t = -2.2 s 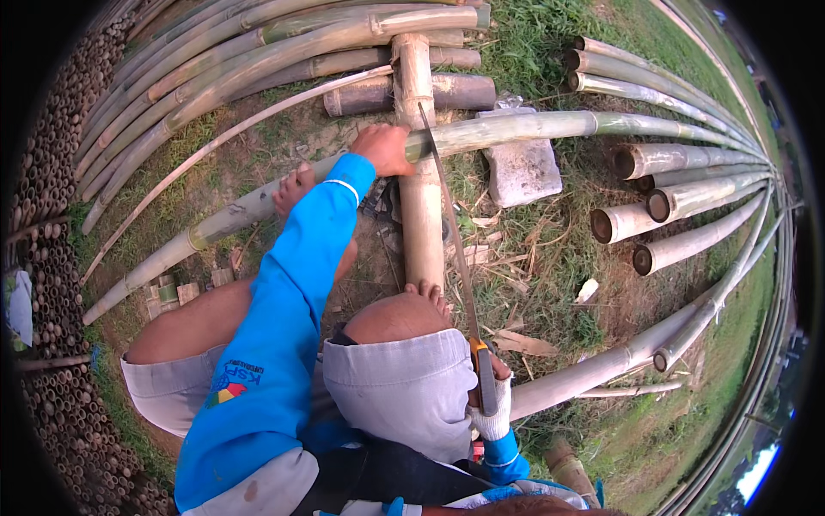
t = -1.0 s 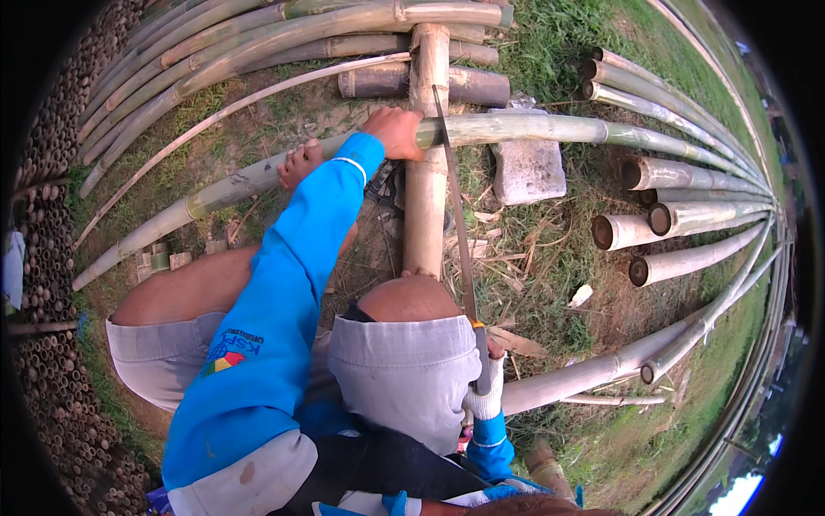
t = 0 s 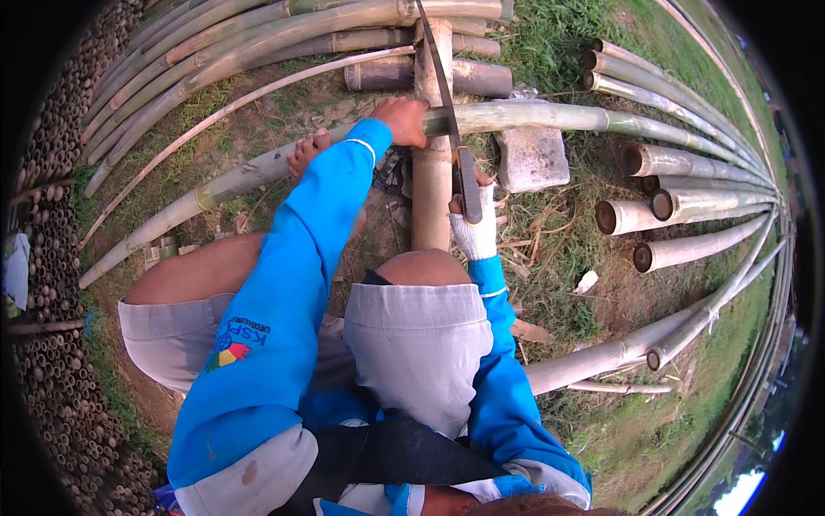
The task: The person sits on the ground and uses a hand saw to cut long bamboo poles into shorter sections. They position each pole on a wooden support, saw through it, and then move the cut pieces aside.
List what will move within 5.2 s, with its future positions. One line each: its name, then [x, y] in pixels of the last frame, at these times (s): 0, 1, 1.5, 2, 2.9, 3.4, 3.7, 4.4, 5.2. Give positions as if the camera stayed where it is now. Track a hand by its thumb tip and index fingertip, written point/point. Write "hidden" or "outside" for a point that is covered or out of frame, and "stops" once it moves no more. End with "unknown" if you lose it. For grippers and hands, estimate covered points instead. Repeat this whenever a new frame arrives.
hand saw with orange and black handle: [452, 123] [468, 252] [465, 260] [452, 176] [445, 174] [451, 189] [448, 217] [454, 255] [445, 190]
right hand: [454, 200]/[470, 168] [470, 334]/[488, 306] [463, 337]/[479, 313] [455, 267]/[467, 241] [443, 263]/[461, 224] [452, 279]/[465, 246] [447, 316]/[463, 283] [456, 348]/[469, 321] [455, 284]/[468, 251]

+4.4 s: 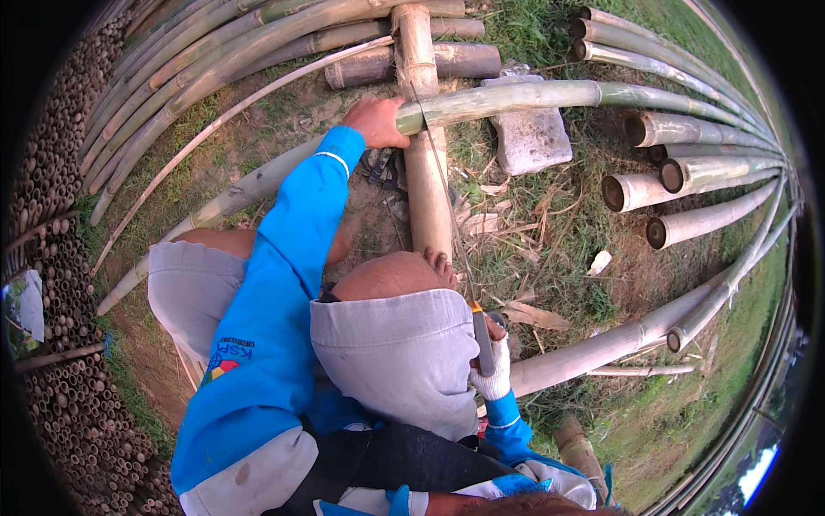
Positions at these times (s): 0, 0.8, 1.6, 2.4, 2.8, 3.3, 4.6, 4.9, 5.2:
hand saw with orange and black handle: [460, 245] [445, 179] [437, 148] [451, 243] [433, 159] [437, 151] [441, 174] [449, 172] [446, 183]
long green bamboo pole: [544, 94] [548, 94] [554, 96] [544, 95] [555, 99] [564, 98] [541, 98] [552, 102] [549, 100]
right hand: [468, 341]/[480, 312] [463, 275]/[474, 240] [445, 236]/[457, 201] [461, 341]/[478, 306] [436, 235]/[451, 200] [438, 222]/[453, 184] [456, 271]/[466, 248] [456, 264]/[463, 244] [467, 277]/[470, 255]

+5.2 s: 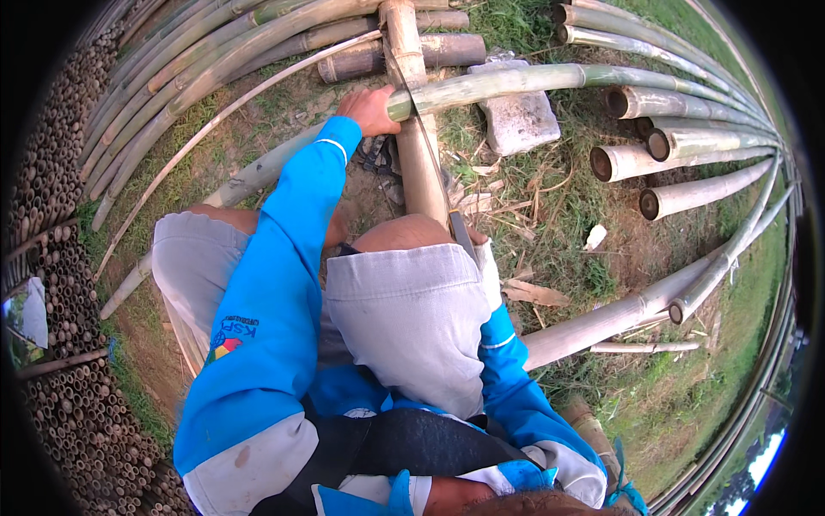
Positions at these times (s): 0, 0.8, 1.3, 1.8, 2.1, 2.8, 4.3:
hand saw with orange and black handle: [436, 165] [457, 185] [566, 250] [537, 202] [513, 218] stops
long green bamboo pole: [531, 79] [539, 90] [578, 85] stops
cut green bamboo section: hidden hidden [284, 156] [328, 145] [329, 147] [229, 215] [245, 110]
left hand: [396, 128]/[391, 95] [397, 129]/[393, 95] [231, 114]/[240, 84] [237, 213]/[235, 174] [238, 213]/[232, 180] [167, 247]/[175, 252] [176, 98]/[189, 98]
right hand: [462, 254]/[464, 234] [485, 278]/[507, 246] [539, 315]/[552, 294] [475, 276]/[481, 254] [464, 140]/[444, 103] [417, 129]/[383, 100] [537, 156]/[532, 126]

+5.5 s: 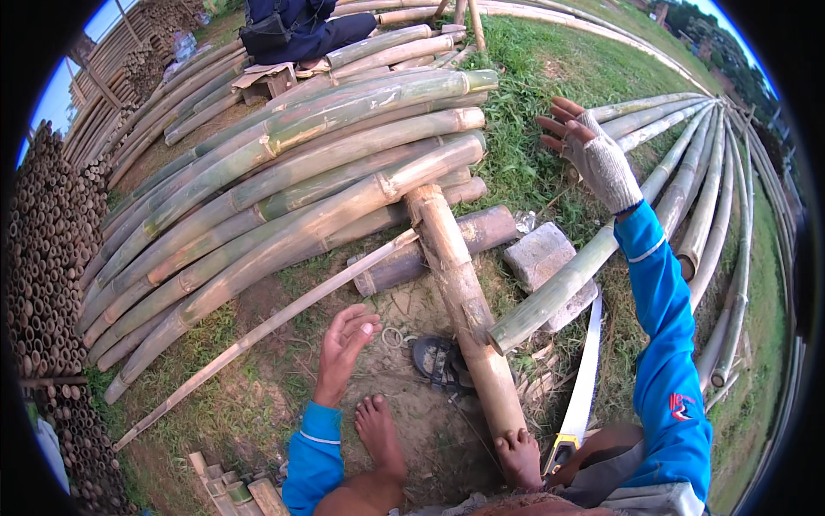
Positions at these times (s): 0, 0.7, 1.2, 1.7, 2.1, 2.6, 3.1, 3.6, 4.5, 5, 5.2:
long green bamboo pole: [606, 241] [612, 240] [625, 237] [590, 239] [570, 248] [556, 269] [533, 253] [530, 252] [536, 246] [464, 283] [427, 308]
left hand: [371, 325]/[366, 306] [509, 368]/[498, 318] [459, 407]/[453, 343] [307, 434]/[294, 403] [255, 439]/[234, 410] [322, 428]/[304, 390] [268, 417]/[240, 381] [375, 357]/[367, 308] [256, 406]/[238, 379] [348, 375]/[332, 333] [343, 373]/[331, 341]
right hand: [575, 118]/[556, 101] [588, 248]/[576, 253] [517, 301]/[507, 302] [509, 338]/[495, 317] [598, 224]/[583, 230] [568, 238]/[561, 239] [494, 352]/[478, 342] [543, 279]/[539, 276] [538, 304]/[532, 296] [525, 290]/[526, 265] [513, 269]/[502, 242]

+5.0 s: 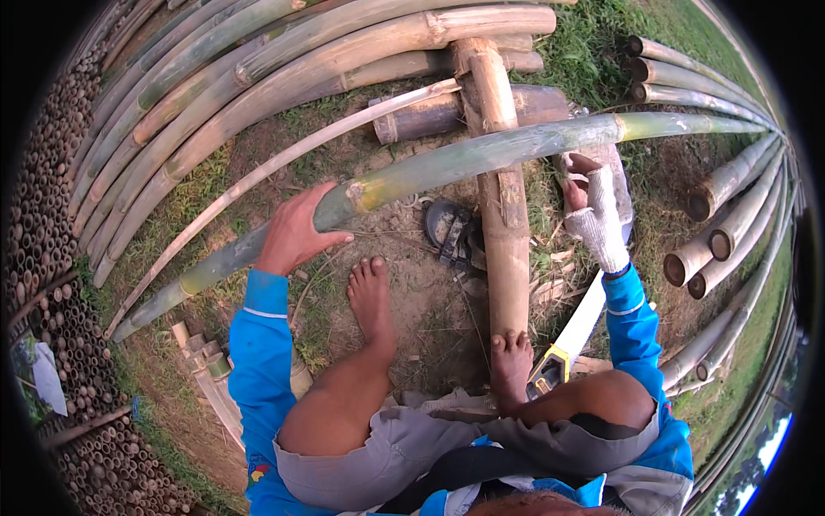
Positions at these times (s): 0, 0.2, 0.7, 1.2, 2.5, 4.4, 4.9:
long green bamboo pole: [496, 151] [439, 173] [396, 193] [424, 202] [487, 160] [556, 136] [580, 133]
thin split bamboo strip: [251, 178] [251, 178] [240, 189] [246, 247] [377, 210] [364, 185] [409, 164]
left hand: [341, 237]/[328, 187] [336, 235]/[326, 196] [297, 179]/[277, 155] [394, 221]/[377, 170] [335, 244]/[322, 200] [386, 230]/[394, 164] [432, 205]/[426, 166]
right hand: [564, 180]/[570, 153] [556, 152]/[553, 117] [522, 177]/[506, 144] [491, 192]/[445, 161] [495, 184]/[475, 165] [415, 194]/[410, 164] [545, 216]/[554, 190]

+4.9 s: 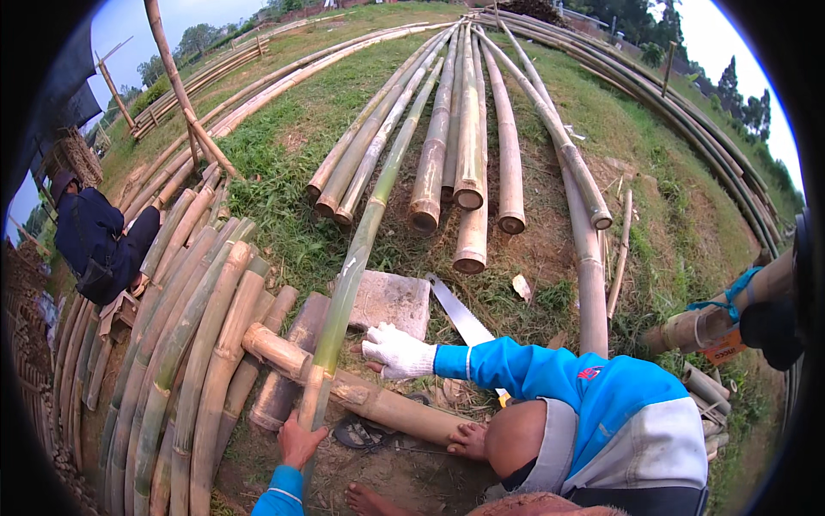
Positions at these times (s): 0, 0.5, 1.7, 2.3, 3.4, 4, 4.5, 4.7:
hand saw with orange and black handle: [469, 328] [486, 348] [438, 313] [391, 372] [406, 375] [427, 410] [436, 409] [385, 397]
long green bamboo pole: [342, 299] [342, 347] [341, 352] [342, 341] [339, 343] [336, 347] [337, 353] [335, 358]
thin split bamboo strip: [307, 419] outside outside outside outside outside outside outside
left hand: [328, 431]/[306, 416] [339, 441]/[309, 431] [343, 420]/[314, 412] [345, 403]/[308, 392] [344, 410]/[306, 406] [342, 415]/[305, 414] [343, 412]/[309, 409] [341, 410]/[304, 405]
right hand: [374, 367]/[358, 352] [499, 377]/[497, 360] [452, 452]/[444, 442] [463, 404]/[452, 396] [481, 401]/[471, 380] [492, 437]/[464, 415] [520, 435]/[499, 413] [457, 424]/[434, 403]

